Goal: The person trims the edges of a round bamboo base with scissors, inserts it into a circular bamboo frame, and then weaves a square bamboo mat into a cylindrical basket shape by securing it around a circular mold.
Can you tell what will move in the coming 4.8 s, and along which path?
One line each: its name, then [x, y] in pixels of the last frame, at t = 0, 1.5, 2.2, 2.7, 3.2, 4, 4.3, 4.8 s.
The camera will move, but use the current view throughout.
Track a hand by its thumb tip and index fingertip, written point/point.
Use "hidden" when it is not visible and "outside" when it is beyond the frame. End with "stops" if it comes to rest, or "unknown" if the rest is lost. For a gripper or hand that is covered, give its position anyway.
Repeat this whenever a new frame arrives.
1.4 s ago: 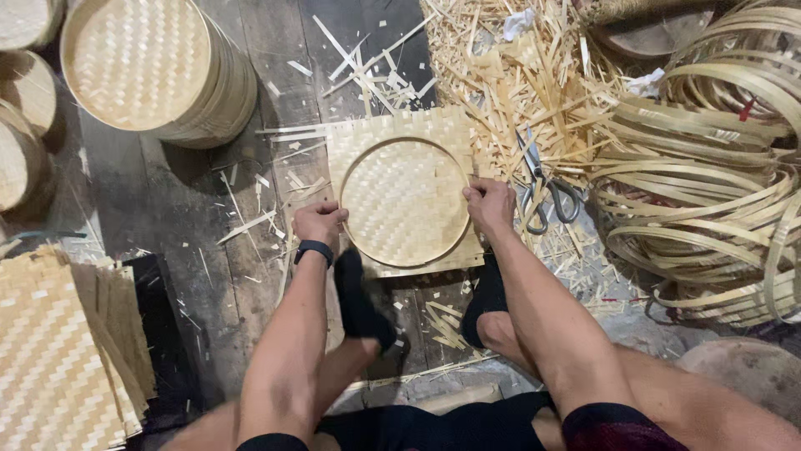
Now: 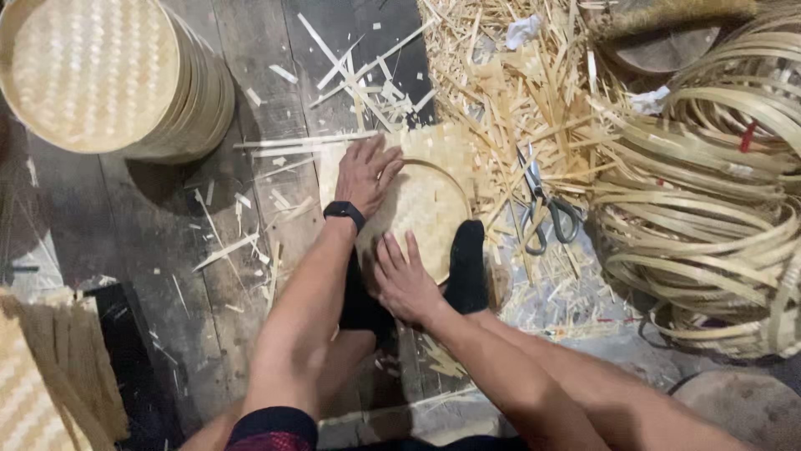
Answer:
round bamboo hoop: [411, 223] [400, 231] [408, 234] [404, 224] [390, 209] [388, 229] [383, 214] [385, 233]
woven bamboo tray base: [411, 219] [400, 230] [406, 237] [404, 224] [390, 209] [388, 228] [382, 204] [385, 229]
left hand: [400, 163]/[396, 147] [398, 156]/[383, 169] [342, 183]/[348, 198] [346, 169]/[352, 189] [313, 175]/[312, 189] [315, 207]/[330, 219] [266, 234]/[288, 225] [386, 237]/[337, 204]
right hand: [381, 297]/[379, 258] [440, 162]/[441, 174] [352, 172]/[367, 175] [364, 284]/[373, 242] [383, 241]/[386, 209] [439, 219]/[449, 210] [487, 204]/[469, 203] [468, 231]/[474, 221]

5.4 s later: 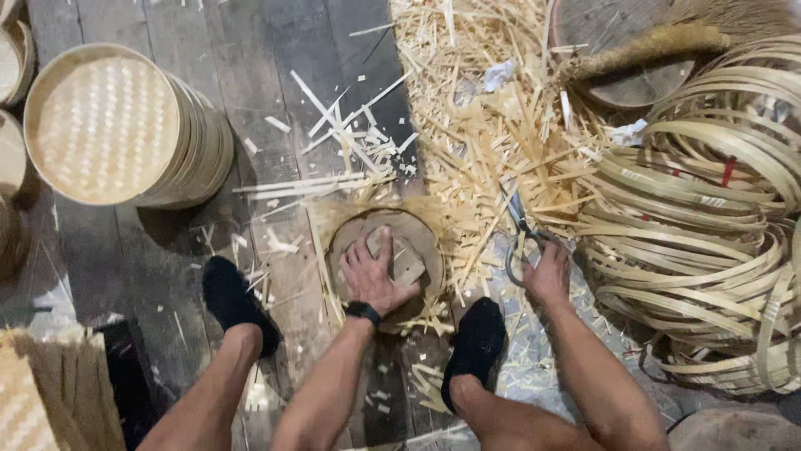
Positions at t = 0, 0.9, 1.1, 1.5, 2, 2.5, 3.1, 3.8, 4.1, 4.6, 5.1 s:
woven bamboo tray base: [383, 262] [388, 252] [389, 251] [380, 258] [395, 263] [394, 267] [392, 275] [392, 274] [388, 277] stops
large metal scissors: [524, 234] [510, 284] [528, 233] [494, 252] [476, 257] [471, 250] [460, 245] [450, 238] [455, 244] [454, 238] [451, 238]
bunch of bamboo scraps: [507, 169] [507, 169] [514, 140] [510, 134] stops
left hand: [418, 284]/[386, 224] [416, 281]/[392, 218] [417, 282]/[394, 218] [419, 278]/[365, 227] [418, 283]/[380, 224] [417, 294]/[397, 229] [412, 306]/[406, 236] [431, 288]/[394, 229] [424, 282]/[395, 232] [411, 295]/[404, 237] [403, 309]/[418, 249]
right hand: [522, 266]/[544, 243] [506, 298]/[514, 297] [508, 233]/[520, 241] [493, 266]/[512, 256] [479, 271]/[502, 264] [476, 263]/[500, 245] [469, 253]/[491, 239] [465, 254]/[479, 244] [470, 262]/[480, 255] [459, 249]/[480, 238] [458, 248]/[477, 234]

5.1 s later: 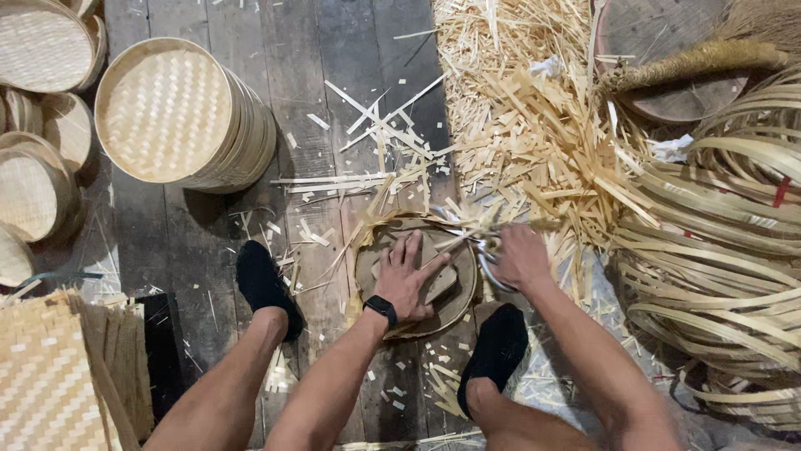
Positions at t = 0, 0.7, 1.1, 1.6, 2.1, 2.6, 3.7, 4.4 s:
large metal scissors: [482, 244] [482, 244] [476, 242] [470, 236] [470, 237] [465, 233] [480, 248] [490, 250]
left hand: [429, 312]/[448, 253] [445, 292]/[424, 237] [438, 302]/[433, 244] [428, 311]/[441, 257] [444, 278]/[402, 233] [442, 293]/[420, 233] [437, 302]/[408, 230] [417, 312]/[436, 244]
right hand: [489, 256]/[509, 243] [496, 259]/[506, 250] [494, 253]/[503, 236] [480, 246]/[497, 230] [475, 257]/[495, 233] [495, 254]/[498, 234] [494, 256]/[508, 255] [504, 264]/[519, 249]

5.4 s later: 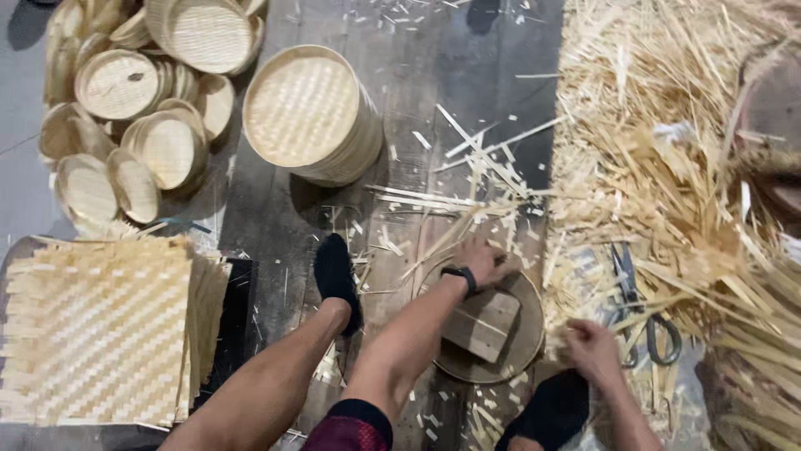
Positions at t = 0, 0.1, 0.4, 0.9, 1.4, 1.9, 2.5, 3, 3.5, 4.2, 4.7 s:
round bamboo hoop: [482, 322] [476, 321] [470, 325] [469, 316] [469, 315] [474, 314] [474, 292] [478, 258] [525, 261] [457, 244] [424, 260]
woven bamboo tray base: hidden hidden hidden hidden hidden hidden hidden hidden [526, 259] [457, 244] [424, 260]
round wooden mold: [482, 322] [475, 324] [471, 326] [467, 317] [468, 316] [473, 313] [473, 291] [485, 265] [530, 279] [517, 316] [520, 325]
left hand: [514, 268]/[503, 256] [513, 271]/[501, 264] [508, 274]/[498, 265] [428, 268]/[422, 270] [419, 276]/[409, 275] [415, 307]/[412, 314] [442, 336]/[435, 338] [441, 297]/[442, 282] [518, 301]/[515, 264] [417, 220]/[419, 209] [362, 216]/[369, 228]
right hand: [562, 331]/[567, 326] [535, 327]/[536, 326] [527, 327]/[530, 334] [527, 328]/[530, 329] [526, 327]/[531, 330] [530, 323]/[533, 327] [526, 320]/[529, 326] [525, 295]/[527, 284] [525, 288]/[510, 274] [574, 341]/[536, 308] [592, 340]/[559, 326]

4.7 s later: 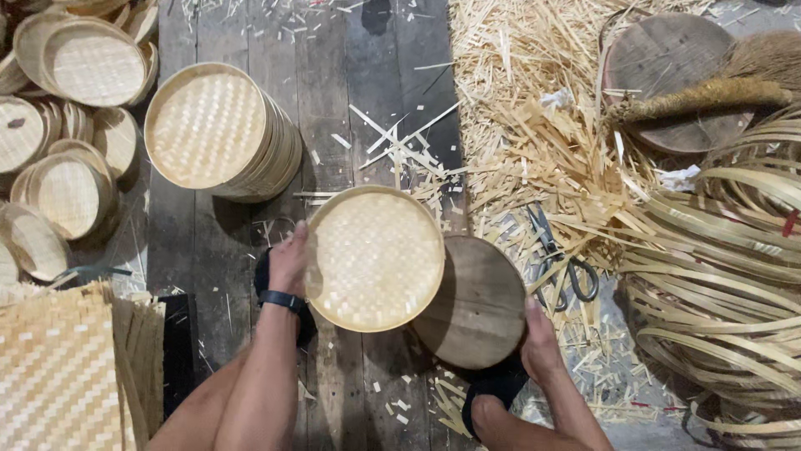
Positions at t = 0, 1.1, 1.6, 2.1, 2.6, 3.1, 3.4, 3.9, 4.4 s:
round bamboo hoop: [373, 258] [416, 270] [419, 274] [420, 271] [441, 248] [197, 108] [200, 115] stops
woven bamboo tray base: [373, 258] [416, 270] [419, 274] [420, 271] [441, 248] [197, 108] [200, 115] stops
round wooden mold: [471, 302] [426, 280] stops
left hand: [303, 226]/[314, 236] [360, 239]/[358, 233] [343, 225]/[342, 226] [437, 292]/[431, 270] [402, 307]/[421, 292] [236, 167]/[247, 153] [239, 172]/[248, 157] [242, 172]/[252, 158] [231, 169]/[235, 155]
right hand: [534, 302]/[506, 296] [483, 316]/[482, 313] [485, 314]/[484, 312] [484, 313]/[485, 311] [489, 316]/[489, 318] stops

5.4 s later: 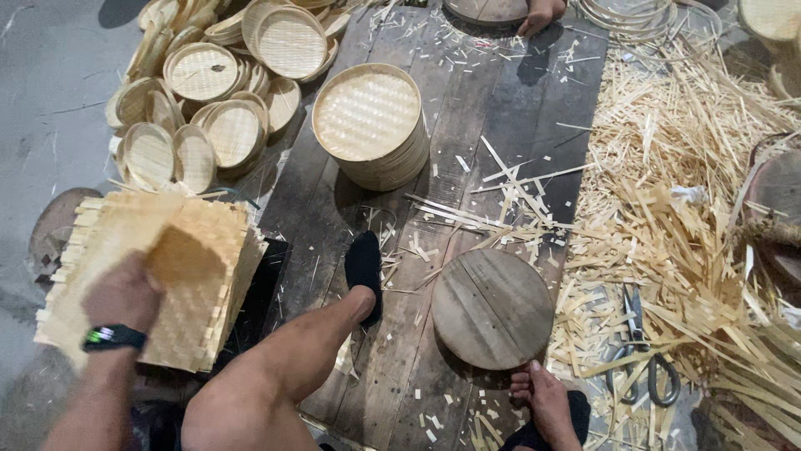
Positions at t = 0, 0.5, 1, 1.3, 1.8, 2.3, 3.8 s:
square woven bamboo mat: [125, 263] [436, 252] [504, 314] [503, 314] [504, 311] [505, 305] [501, 299]
left hand: [146, 268]/[145, 267] [421, 302]/[425, 294] [459, 297]/[450, 284] [447, 289]/[440, 285] [448, 286]/[440, 283] [450, 279]/[441, 278] [482, 352]/[479, 356]
right hand: [535, 363]/[519, 373] [574, 345]/[555, 342] [557, 333]/[555, 333] [557, 333]/[558, 331] [557, 329]/[560, 329] [556, 324]/[559, 326] [584, 343]/[602, 343]

